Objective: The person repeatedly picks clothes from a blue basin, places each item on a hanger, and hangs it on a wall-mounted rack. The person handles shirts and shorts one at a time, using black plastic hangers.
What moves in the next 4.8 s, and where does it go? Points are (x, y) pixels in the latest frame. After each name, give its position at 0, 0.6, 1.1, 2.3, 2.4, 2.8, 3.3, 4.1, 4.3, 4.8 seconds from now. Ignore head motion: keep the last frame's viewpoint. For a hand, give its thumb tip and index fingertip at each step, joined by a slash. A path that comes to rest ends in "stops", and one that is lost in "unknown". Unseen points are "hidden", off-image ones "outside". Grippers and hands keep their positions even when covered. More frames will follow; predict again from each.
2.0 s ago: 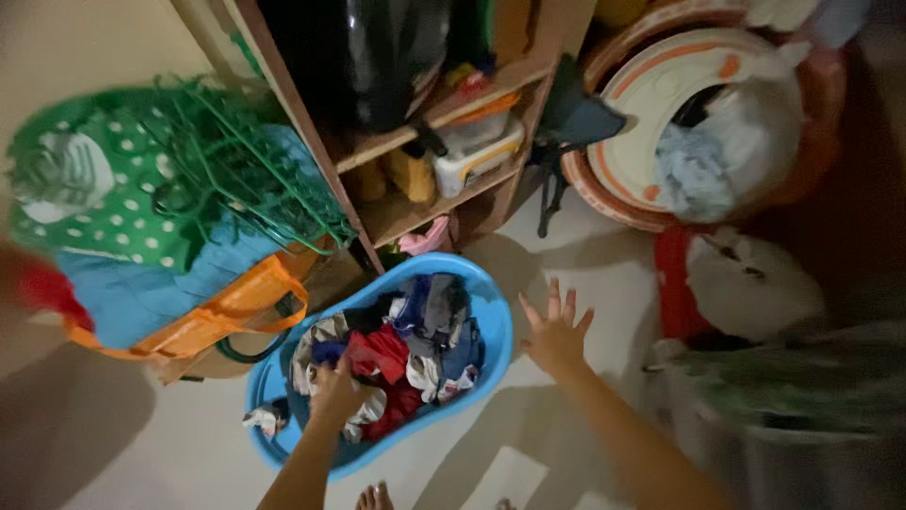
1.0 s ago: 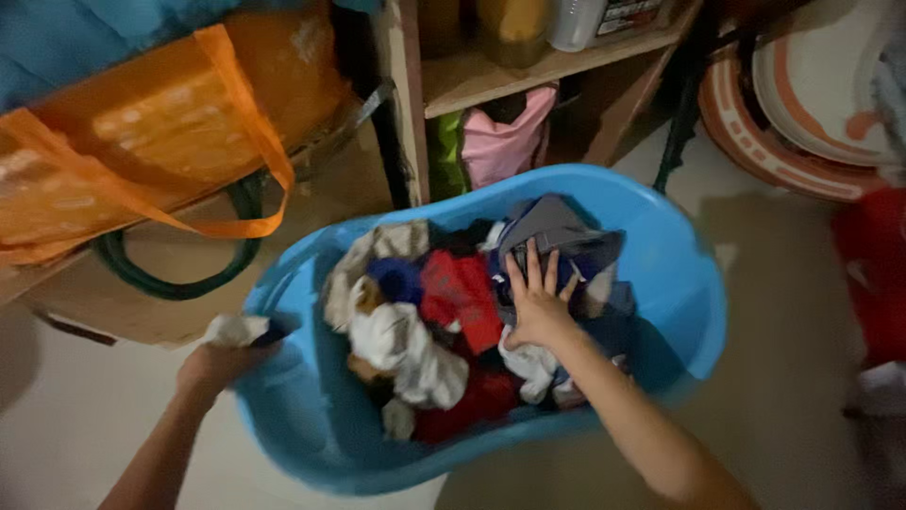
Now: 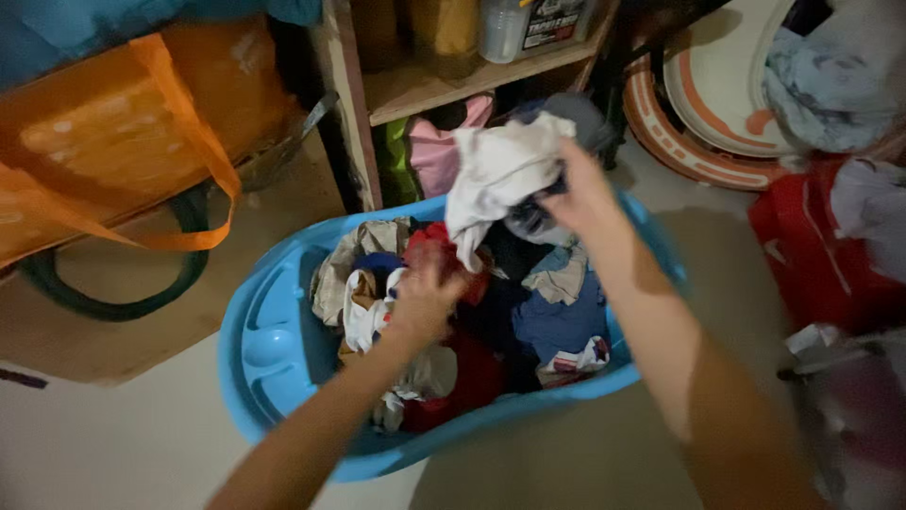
pale blue patterned shorts: hidden hidden (487, 318) (492, 204) (494, 181) outside (593, 202) (520, 216) (469, 210) outside
navy blue garment: (507, 333) (507, 333) (546, 334) (460, 277) (461, 266) (471, 115) (255, 102) hidden hidden hidden
denim blue garment: (559, 323) (559, 323) (531, 189) (363, 286) (335, 314) stops
gray and royal blue garment: (559, 149) (427, 225) (447, 212) stops
white cloth: (498, 173) (336, 245) (330, 245) hidden hidden hidden hidden hidden hidden hidden
beige cloth: (559, 278) (559, 278) (523, 146) (384, 198) stops
left hand: (443, 323)/(460, 278) (372, 274)/(377, 260) (422, 235)/(408, 228) (349, 252)/(333, 227) (378, 271)/(343, 221) (399, 143)/(392, 118) (206, 69)/(213, 47) (455, 163)/(464, 173) (437, 104)/(460, 115) outside
right hand: (553, 134)/(540, 128) (559, 321)/(566, 280) (540, 190)/(531, 186) (495, 237)/(502, 203) (500, 211)/(501, 190) (539, 16)/(525, 30) (623, 146)/(599, 151) (605, 129)/(572, 133) (598, 174)/(582, 132) outside

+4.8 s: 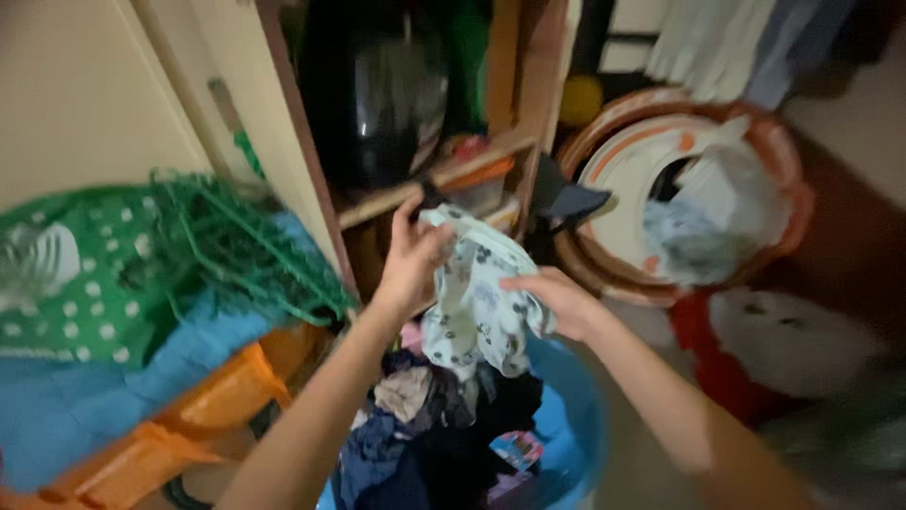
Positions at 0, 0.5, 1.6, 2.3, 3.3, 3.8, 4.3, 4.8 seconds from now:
pale blue patterned shorts: (478, 295) (505, 256) (577, 167) (645, 199) (529, 89) (639, 75) (563, 72) (657, 27)
left hand: (446, 233)/(425, 204) (484, 216)/(492, 231) outside (566, 7)/(574, 87) outside outside outside outside
right hand: (508, 284)/(495, 283) (580, 88)/(548, 125) (799, 137)/(794, 141) outside outside/(808, 13) (735, 47)/(746, 15) (768, 123)/(780, 59) outside

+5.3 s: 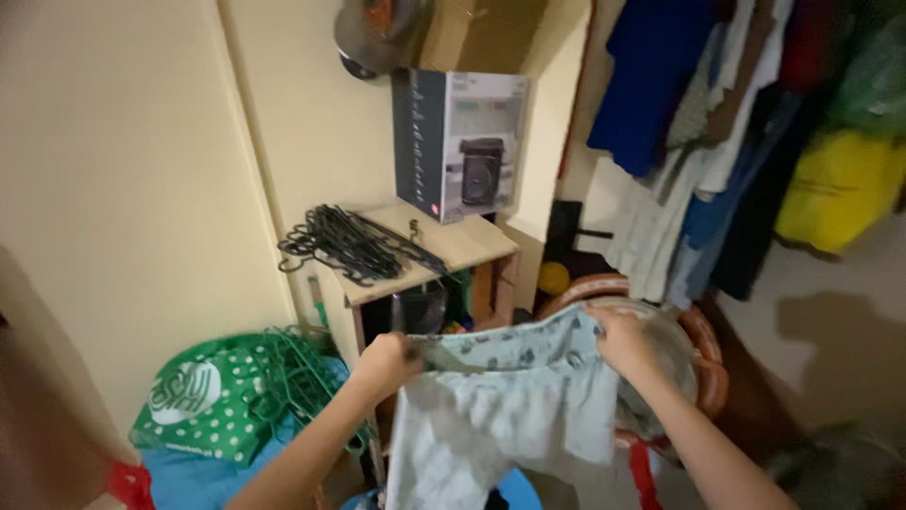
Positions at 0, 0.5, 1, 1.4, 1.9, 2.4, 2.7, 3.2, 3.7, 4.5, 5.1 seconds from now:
pale blue patterned shorts: (503, 404) (426, 392) (371, 372) (378, 364) (378, 364) (376, 356) (386, 353) (395, 362) (422, 370) (472, 401) (510, 356)
black plastic hanger: (408, 248) (408, 248) (408, 248) (408, 248) (393, 238) (434, 183) (442, 169) (521, 248) (543, 282) (534, 289) (496, 272)
left hand: (408, 360)/(406, 355) (409, 348)/(412, 343) (376, 348)/(390, 340) (368, 349)/(384, 343) (374, 348)/(388, 343) (375, 335)/(390, 329) (388, 324)/(400, 317) (399, 282)/(417, 278) (446, 277)/(456, 268) (476, 290)/(472, 285) (437, 285)/(442, 273)
right hand: (601, 336)/(580, 305) (478, 302)/(484, 288) (471, 260)/(467, 257) (455, 243)/(465, 242) (427, 259)/(432, 254) (456, 204)/(454, 210) (452, 193)/(447, 198) (585, 273)/(578, 280) (624, 305)/(611, 306) (575, 409)/(563, 393) (666, 297)/(645, 296)

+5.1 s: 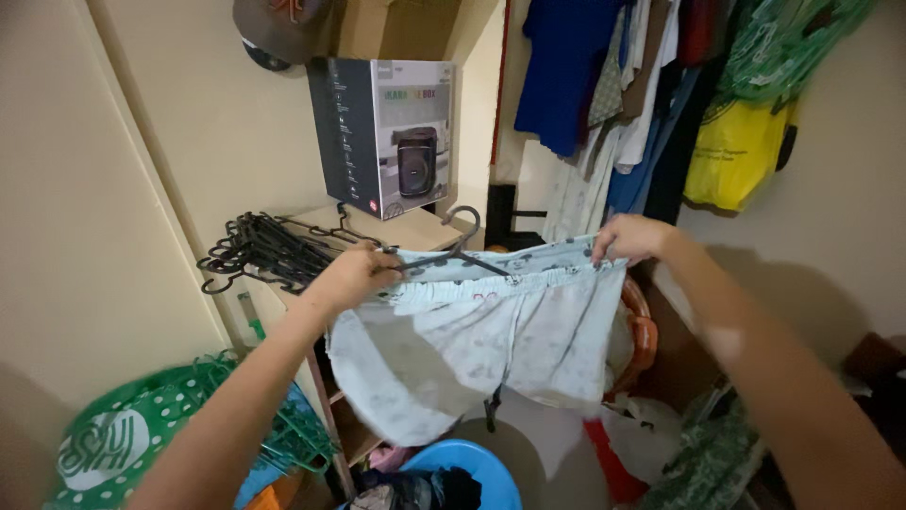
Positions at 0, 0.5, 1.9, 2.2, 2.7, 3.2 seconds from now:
pale blue patterned shorts: (478, 337) (481, 356) (560, 346) (580, 341) (590, 309) (594, 213)
black plastic hanger: (456, 256) (500, 255) (566, 258) (588, 249) (590, 219) (602, 142)
left hand: (398, 277)/(401, 264) (440, 267)/(441, 254) (480, 263)/(475, 252) (514, 265)/(514, 260) (512, 228)/(512, 230) (528, 172)/(530, 174)
right hand: (614, 260)/(595, 262) (522, 200)/(509, 194) (572, 196)/(572, 220) (624, 209)/(611, 203) (678, 237)/(669, 252) (676, 180)/(666, 179)

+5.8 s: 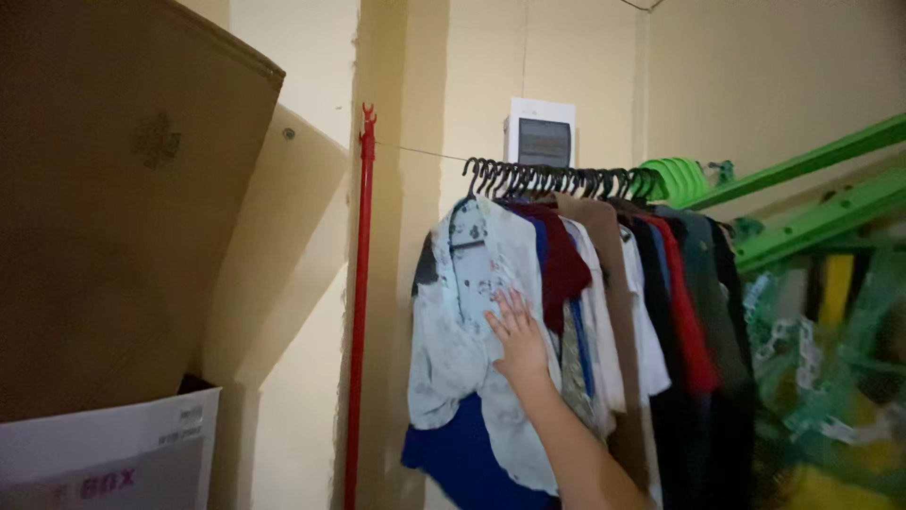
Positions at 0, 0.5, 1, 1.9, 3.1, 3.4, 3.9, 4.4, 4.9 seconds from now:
right hand: (495, 366)/(487, 310) (502, 453)/(501, 384) outside unknown

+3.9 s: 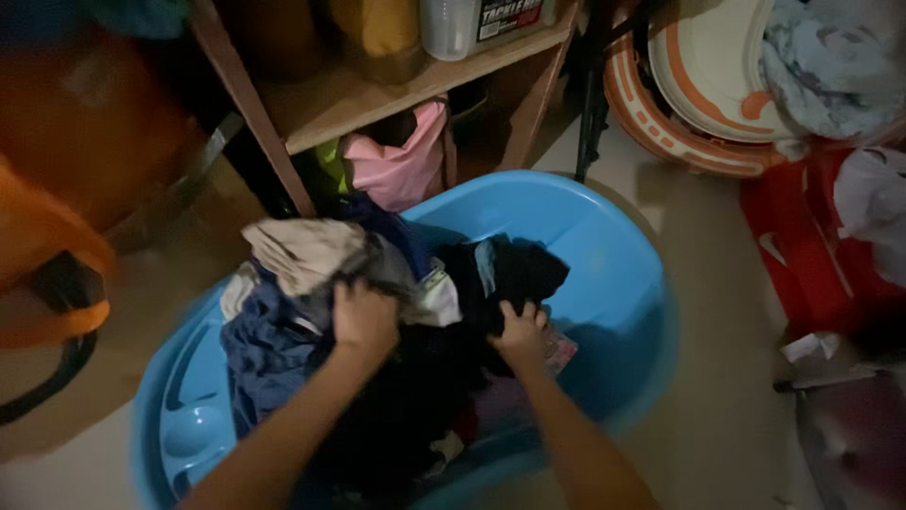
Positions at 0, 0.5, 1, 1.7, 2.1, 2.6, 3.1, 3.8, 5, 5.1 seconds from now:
black and white shorts: hidden hidden (459, 287) (459, 287) (501, 275) (611, 200) (548, 262) outside hidden hidden
gray and royal blue garment: (371, 255) (318, 235) (313, 241) (309, 236) (290, 238) (257, 271) (257, 271) hidden hidden hidden
red garment: hidden hidden (406, 338) (406, 338) (444, 300) (458, 331) (395, 334) stops
beige cloth: (302, 251) (261, 231) (258, 231) (363, 262) stops
black garment: (510, 280) (501, 267) (601, 236) (513, 333) stops
left hand: (387, 318)/(385, 305) (343, 286)/(335, 261) (359, 301)/(337, 262) (320, 296)/(327, 254) (313, 294)/(316, 253) (451, 368)/(446, 257) (463, 224)/(459, 211) outside unknown
right hand: (484, 338)/(511, 284) (556, 231)/(563, 219) (662, 183)/(659, 187) (444, 350)/(449, 273) (518, 252)/(508, 252) (711, 130)/(667, 112) (604, 195)/(598, 178) (478, 51)/(490, 12) unknown

